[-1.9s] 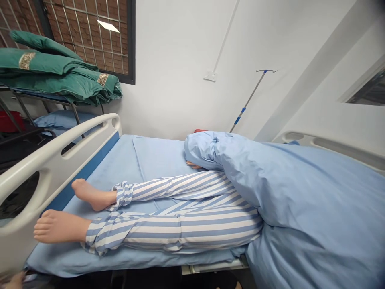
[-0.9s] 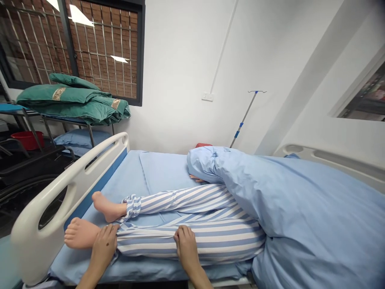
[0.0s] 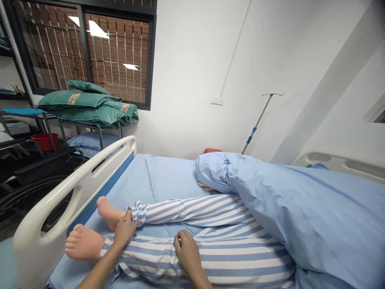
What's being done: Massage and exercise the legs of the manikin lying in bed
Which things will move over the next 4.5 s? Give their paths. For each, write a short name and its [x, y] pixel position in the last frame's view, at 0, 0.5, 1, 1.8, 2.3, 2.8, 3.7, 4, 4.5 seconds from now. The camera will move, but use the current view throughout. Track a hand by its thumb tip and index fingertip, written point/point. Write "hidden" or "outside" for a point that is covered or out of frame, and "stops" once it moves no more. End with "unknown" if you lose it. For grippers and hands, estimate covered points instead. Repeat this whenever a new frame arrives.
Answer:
left hand: [136, 217]/[133, 216] [119, 216]/[123, 209] [137, 219]/[136, 204] unknown
right hand: [179, 236]/[177, 240] [178, 237]/[178, 242] [179, 238]/[178, 243] [113, 214]/[118, 198] [106, 226]/[116, 212] [131, 198]/[130, 203] [145, 194]/[144, 202] [151, 192]/[149, 201] [154, 192]/[154, 201]

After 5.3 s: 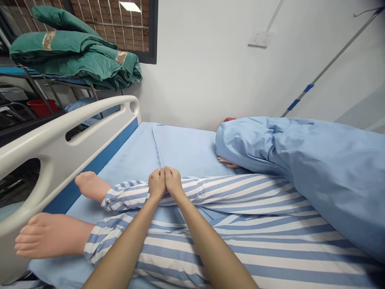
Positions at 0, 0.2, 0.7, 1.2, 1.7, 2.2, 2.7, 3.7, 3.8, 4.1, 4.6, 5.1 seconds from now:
left hand: [163, 169]/[166, 177] [165, 171]/[165, 180] [177, 165]/[176, 172] [178, 167]/[177, 176] [187, 161]/[187, 172] [187, 165]/[188, 172] [196, 165]/[198, 164] [214, 166]/[216, 172] [217, 166]/[219, 172] [216, 168]/[218, 175] [230, 165]/[233, 170] [238, 166]/[242, 171]
right hand: [166, 166]/[165, 176] [172, 165]/[174, 176] [182, 163]/[183, 172] [184, 163]/[184, 175] [195, 163]/[193, 173] [195, 163]/[195, 173] [207, 162]/[204, 172] [223, 160]/[221, 170] [225, 160]/[224, 169] [224, 160]/[224, 170] [239, 161]/[237, 171] [252, 161]/[245, 168]

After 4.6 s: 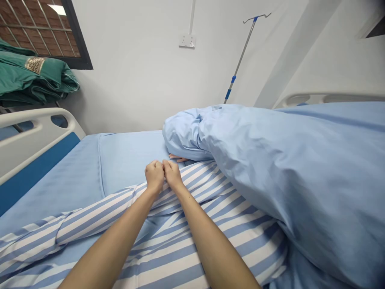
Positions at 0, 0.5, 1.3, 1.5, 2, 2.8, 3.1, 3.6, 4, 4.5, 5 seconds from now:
left hand: [158, 166]/[161, 171] [168, 164]/[173, 168] [189, 157]/[191, 164] [190, 160]/[192, 167] [108, 186]/[103, 198] [56, 211]/[60, 218] [50, 215]/[59, 214] [49, 200]/[58, 210] [60, 205]/[68, 210] [66, 197]/[69, 207] [78, 196]/[83, 205]
right hand: [165, 160]/[165, 170] [179, 156]/[175, 164] unknown

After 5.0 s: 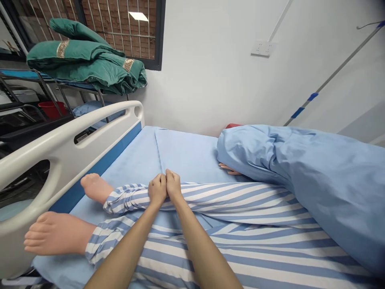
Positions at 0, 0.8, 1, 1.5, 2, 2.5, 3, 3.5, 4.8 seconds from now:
left hand: [163, 175]/[165, 184] [178, 169]/[179, 178] [180, 173]/[181, 181] [182, 175]/[183, 184] [198, 170]/[198, 179] [199, 175]/[197, 184] [222, 168]/[222, 176] [225, 175]/[224, 184] [256, 173]/[256, 181]
right hand: [168, 169]/[169, 179] [184, 171]/[180, 181] [186, 171]/[183, 180] [195, 172]/[196, 183] [205, 170]/[203, 180] [212, 167]/[213, 179] [229, 168]/[228, 178] [236, 168]/[236, 179] [263, 172]/[252, 176]

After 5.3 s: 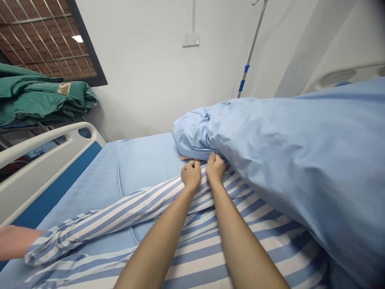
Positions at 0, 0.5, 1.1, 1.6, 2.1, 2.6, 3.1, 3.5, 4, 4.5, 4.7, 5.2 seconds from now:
left hand: [196, 162]/[199, 170] [117, 187]/[118, 198] [93, 203]/[92, 214] [89, 198]/[95, 205] [98, 198]/[102, 206] [106, 190]/[109, 199] [113, 192]/[114, 202] [126, 185]/[129, 195] [137, 178]/[137, 189] [154, 174]/[156, 183] [156, 174]/[159, 183] [170, 168]/[174, 176]
right hand: [213, 153]/[208, 158] [215, 155]/[209, 161] [133, 175]/[139, 184] [91, 198]/[96, 208] [95, 196]/[101, 205] [109, 189]/[111, 200] [119, 186]/[124, 197] [125, 181]/[130, 191] [150, 171]/[153, 183] [156, 166]/[160, 177] [162, 167]/[166, 178] [173, 161]/[176, 171]

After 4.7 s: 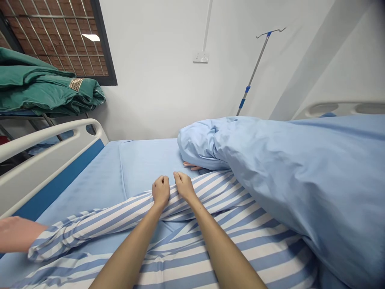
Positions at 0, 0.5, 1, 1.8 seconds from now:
left hand: [165, 177]/[167, 185] [179, 172]/[182, 180] [185, 168]/[188, 176] [202, 162]/[205, 168]
right hand: [173, 170]/[176, 181] [183, 166]/[185, 175] [195, 164]/[194, 174] [211, 161]/[206, 169]

